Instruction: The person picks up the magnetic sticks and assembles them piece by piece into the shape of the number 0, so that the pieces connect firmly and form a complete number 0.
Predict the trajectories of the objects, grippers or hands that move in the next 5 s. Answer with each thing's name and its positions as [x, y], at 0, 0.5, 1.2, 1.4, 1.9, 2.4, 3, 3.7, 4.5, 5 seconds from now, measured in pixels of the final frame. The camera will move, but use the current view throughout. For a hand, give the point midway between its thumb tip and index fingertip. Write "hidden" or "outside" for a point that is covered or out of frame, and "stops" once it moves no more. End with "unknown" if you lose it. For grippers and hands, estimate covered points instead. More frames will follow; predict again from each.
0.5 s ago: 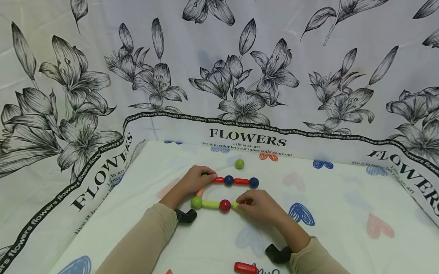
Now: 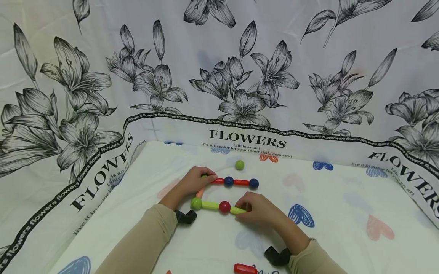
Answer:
red magnetic stick: [245, 269] [245, 269] [238, 271] [238, 262] [256, 197] stops
green magnetic ball: [239, 165] [239, 165] [239, 165] [239, 165] [239, 165] [239, 165] [239, 165] [243, 170] [263, 190] [256, 206]
left hand: [212, 178] [212, 179] [212, 179] [212, 179] [212, 179] [212, 179] [212, 180] [212, 179] [229, 189] [235, 214]
right hand: [230, 214] [235, 212] [241, 272] [239, 259] [253, 195] [251, 196] [243, 173] [236, 171] [255, 191] [247, 209]

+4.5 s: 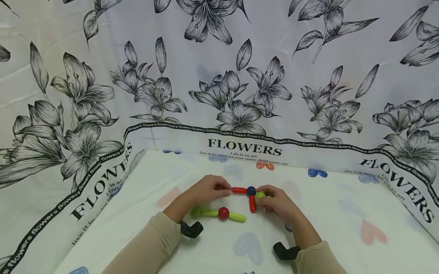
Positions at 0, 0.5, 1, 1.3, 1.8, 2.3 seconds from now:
green magnetic ball: [260, 196] [253, 212] [250, 212] stops
left hand: [227, 195] [234, 220] [234, 217] [235, 219] [235, 219] [233, 214]
right hand: [252, 197] [245, 215] [243, 211] [242, 203] [245, 203] [242, 210]

